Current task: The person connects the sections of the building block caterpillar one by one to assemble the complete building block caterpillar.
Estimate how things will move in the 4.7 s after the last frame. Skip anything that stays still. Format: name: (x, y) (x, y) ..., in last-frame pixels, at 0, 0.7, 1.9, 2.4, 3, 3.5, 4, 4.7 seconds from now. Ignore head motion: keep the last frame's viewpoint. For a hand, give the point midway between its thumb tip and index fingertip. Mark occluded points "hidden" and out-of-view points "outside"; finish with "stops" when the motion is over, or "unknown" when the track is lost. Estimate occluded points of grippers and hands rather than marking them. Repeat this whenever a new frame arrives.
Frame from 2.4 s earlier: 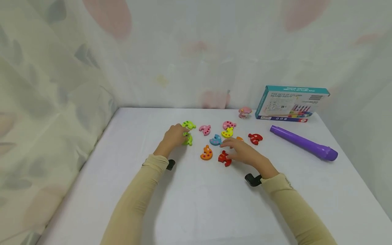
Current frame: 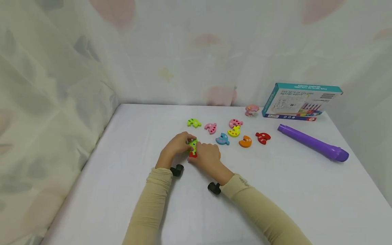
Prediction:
orange dotted caterpillar block: hidden (213, 151) (205, 162) stops
pink dotted caterpillar block: (211, 128) (211, 128) (211, 128) (211, 128) (210, 128) (209, 129) (208, 150) (208, 153)
right hand: (189, 157) (205, 150) (200, 162) (197, 160) (205, 131) (204, 131) (202, 151) (201, 154)

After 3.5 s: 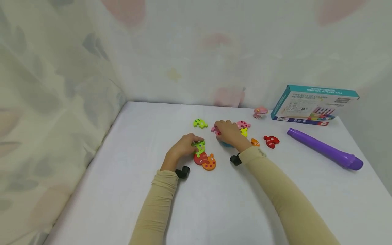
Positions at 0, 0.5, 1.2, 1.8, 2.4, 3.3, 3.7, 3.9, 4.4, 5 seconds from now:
pink dotted caterpillar block: (216, 130) (215, 152) stops
lime green caterpillar body block: (200, 123) (200, 123) (200, 123) (199, 124) (199, 126) (218, 142) (218, 145) stops
right hand: (210, 132) (208, 153) (207, 156) (197, 125) (196, 127) (211, 144) (213, 147) (213, 148) (220, 141) (225, 141)

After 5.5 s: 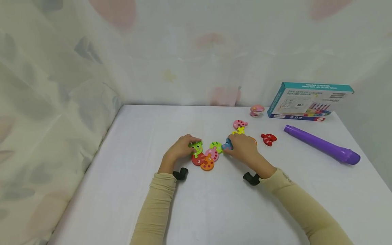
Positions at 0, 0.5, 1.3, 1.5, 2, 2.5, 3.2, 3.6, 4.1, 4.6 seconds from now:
yellow caterpillar block: (239, 131) (239, 131) (239, 131) (239, 131) (237, 132) (236, 136) (235, 154) stops
right hand: (223, 146) (221, 152) (219, 152) (219, 153) (235, 133) (233, 135) (231, 155) (230, 156) (229, 156) (236, 144)

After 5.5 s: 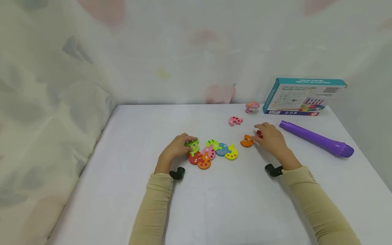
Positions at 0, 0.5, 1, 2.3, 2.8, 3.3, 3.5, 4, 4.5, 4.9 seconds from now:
red striped caterpillar block: (260, 134) (264, 135) (258, 145) (236, 143) stops
pink spotted caterpillar block: (235, 120) (235, 120) (235, 120) (235, 120) (235, 120) (235, 120) (236, 120) (232, 124) (234, 132) (235, 136)
right hand: (250, 134) (258, 136) (256, 146) (231, 145) (229, 145) (237, 128) (233, 122) (228, 124) (229, 132) (231, 136)

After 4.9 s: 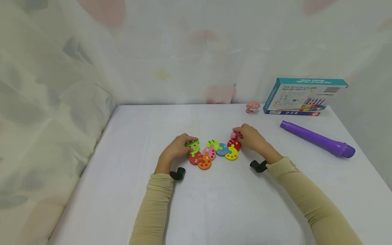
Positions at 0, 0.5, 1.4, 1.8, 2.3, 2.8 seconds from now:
right hand: (232, 136) (231, 136) (234, 137) (238, 134) (245, 133) (243, 136)

